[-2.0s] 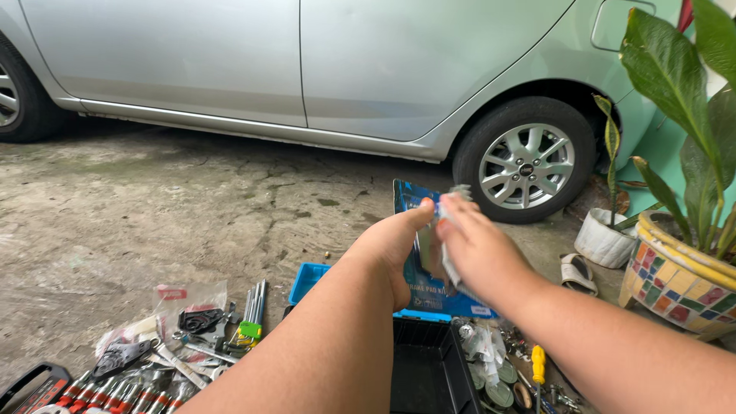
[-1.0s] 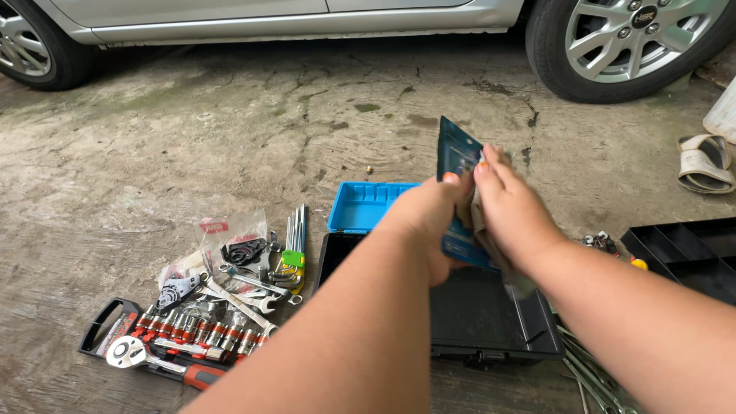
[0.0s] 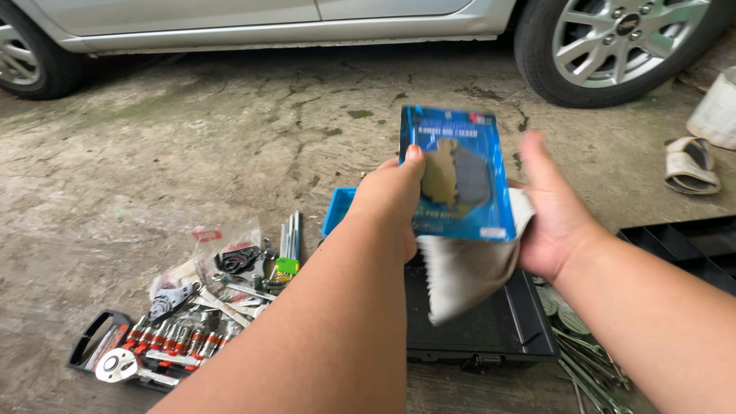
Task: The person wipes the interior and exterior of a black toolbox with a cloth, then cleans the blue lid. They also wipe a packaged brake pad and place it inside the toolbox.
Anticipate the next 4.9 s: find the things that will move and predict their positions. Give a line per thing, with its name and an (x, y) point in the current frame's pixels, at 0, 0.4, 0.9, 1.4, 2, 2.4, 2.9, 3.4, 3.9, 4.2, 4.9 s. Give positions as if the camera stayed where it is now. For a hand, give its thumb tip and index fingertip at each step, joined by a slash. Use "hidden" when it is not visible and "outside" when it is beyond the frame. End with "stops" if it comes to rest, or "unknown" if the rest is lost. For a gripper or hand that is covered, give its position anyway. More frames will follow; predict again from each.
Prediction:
brake pads in blue blister pack: (457, 175) (432, 179) (425, 189) (428, 180) (437, 205) (409, 200) (385, 191) (382, 191) (445, 224) (442, 219) (394, 192)
grey cleaning cloth: (471, 262) (477, 244) (447, 158) (494, 226) (450, 169) (414, 146) (407, 155) (408, 154) (484, 218) (476, 204) (437, 203)
left hand: (411, 154)/(418, 165) (408, 115)/(450, 155) (396, 134)/(442, 171) (362, 127)/(421, 152) (395, 140)/(433, 190) (371, 140)/(447, 156) (338, 140)/(416, 159) (338, 151)/(400, 162) (418, 182)/(406, 185) (416, 173)/(407, 181) (369, 166)/(380, 173)
right hand: (497, 171)/(471, 178) (430, 189)/(405, 143) (433, 179)/(418, 139) (494, 175)/(489, 155) (467, 157)/(468, 115) (420, 195)/(401, 158) (410, 213)/(392, 172) (409, 207)/(387, 169) (461, 179)/(455, 198) (453, 179)/(445, 187) (454, 197)/(439, 176)

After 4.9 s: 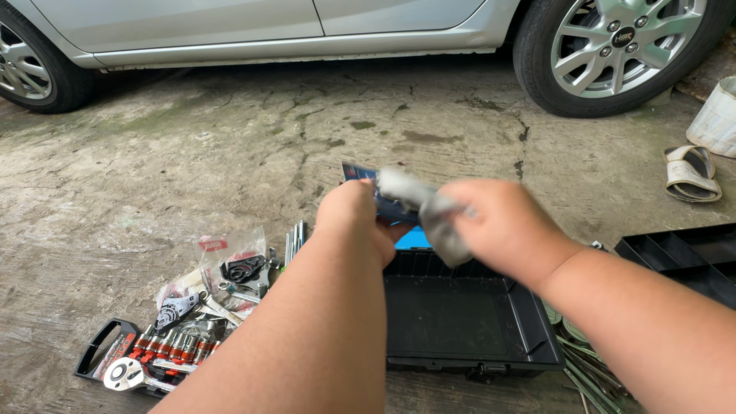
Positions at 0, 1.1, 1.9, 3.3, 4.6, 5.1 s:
brake pads in blue blister pack: (393, 205) (441, 191) (442, 184) (380, 319) stops
grey cleaning cloth: (435, 216) (481, 192) (485, 184) (474, 332) (415, 345) (400, 312)
left hand: (367, 180)/(379, 186) (400, 177)/(408, 173) (405, 172)/(413, 164) (339, 316)/(334, 299) (328, 319)/(327, 298) (292, 292)/(285, 280)
right hand: (451, 211)/(436, 190) (484, 191)/(479, 176) (485, 186)/(485, 171) (459, 303)/(455, 309) (396, 317)/(397, 312) (390, 279)/(392, 278)

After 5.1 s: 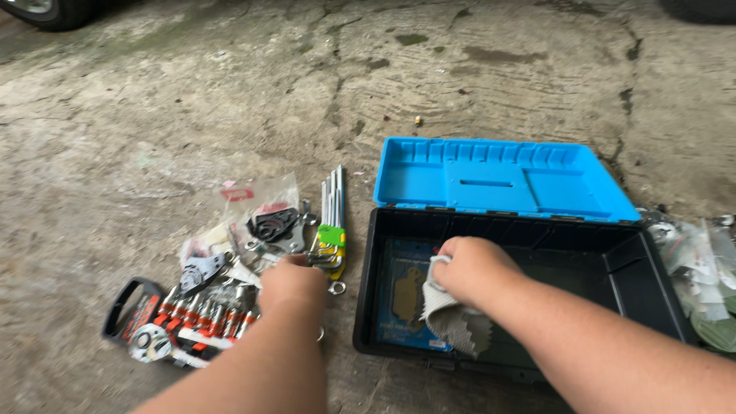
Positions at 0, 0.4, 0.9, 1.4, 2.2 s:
grey cleaning cloth: (452, 313) (447, 309) (439, 294) (458, 210) (651, 295)
black metal bracket: (273, 223) (269, 214) (275, 209) (330, 137) (521, 226)
left hand: (309, 276)/(301, 259) (282, 250)/(284, 239) (279, 242)/(286, 224) (322, 155)/(297, 124) (574, 244)/(564, 186)
right hand: (440, 269)/(441, 264) (436, 263)/(438, 259) (433, 257)/(433, 254) (470, 180)/(459, 184) (691, 343)/(632, 244)

